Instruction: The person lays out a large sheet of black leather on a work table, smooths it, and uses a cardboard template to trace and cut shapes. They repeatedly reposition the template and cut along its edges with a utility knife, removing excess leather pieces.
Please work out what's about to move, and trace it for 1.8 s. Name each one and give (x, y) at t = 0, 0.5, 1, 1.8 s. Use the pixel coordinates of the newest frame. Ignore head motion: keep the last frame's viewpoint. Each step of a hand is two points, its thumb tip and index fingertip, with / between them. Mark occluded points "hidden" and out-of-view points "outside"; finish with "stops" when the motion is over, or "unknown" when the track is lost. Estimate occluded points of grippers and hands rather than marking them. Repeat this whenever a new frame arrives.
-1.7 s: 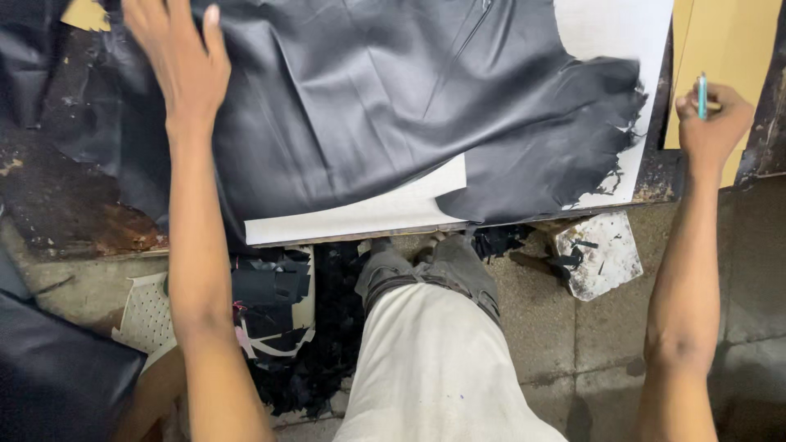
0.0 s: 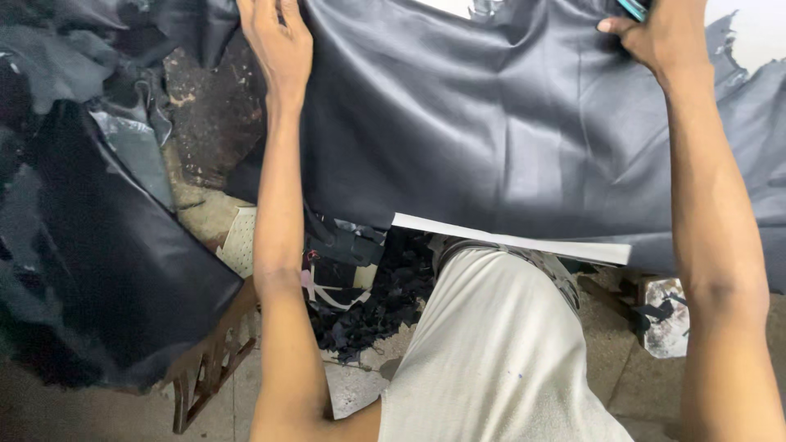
large black leather sheet: hidden (511, 130) (512, 102) (496, 128)
teal utility knife: hidden (638, 11) outside outside

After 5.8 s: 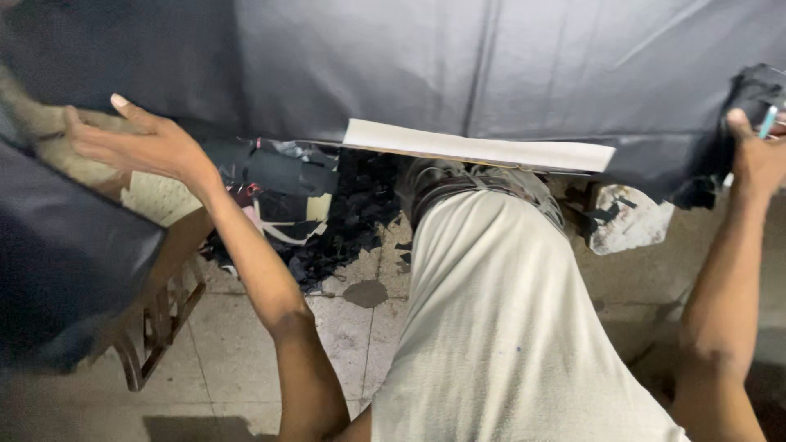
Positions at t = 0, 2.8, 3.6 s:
large black leather sheet: (405, 68) (513, 59) (507, 7)
teal utility knife: (768, 122) (769, 202) (717, 29)
left hand: (114, 91)/(78, 95) (380, 14)/outside (302, 39)/outside
right hand: (729, 110)/(767, 106) (758, 215)/(767, 211) (684, 30)/(717, 20)

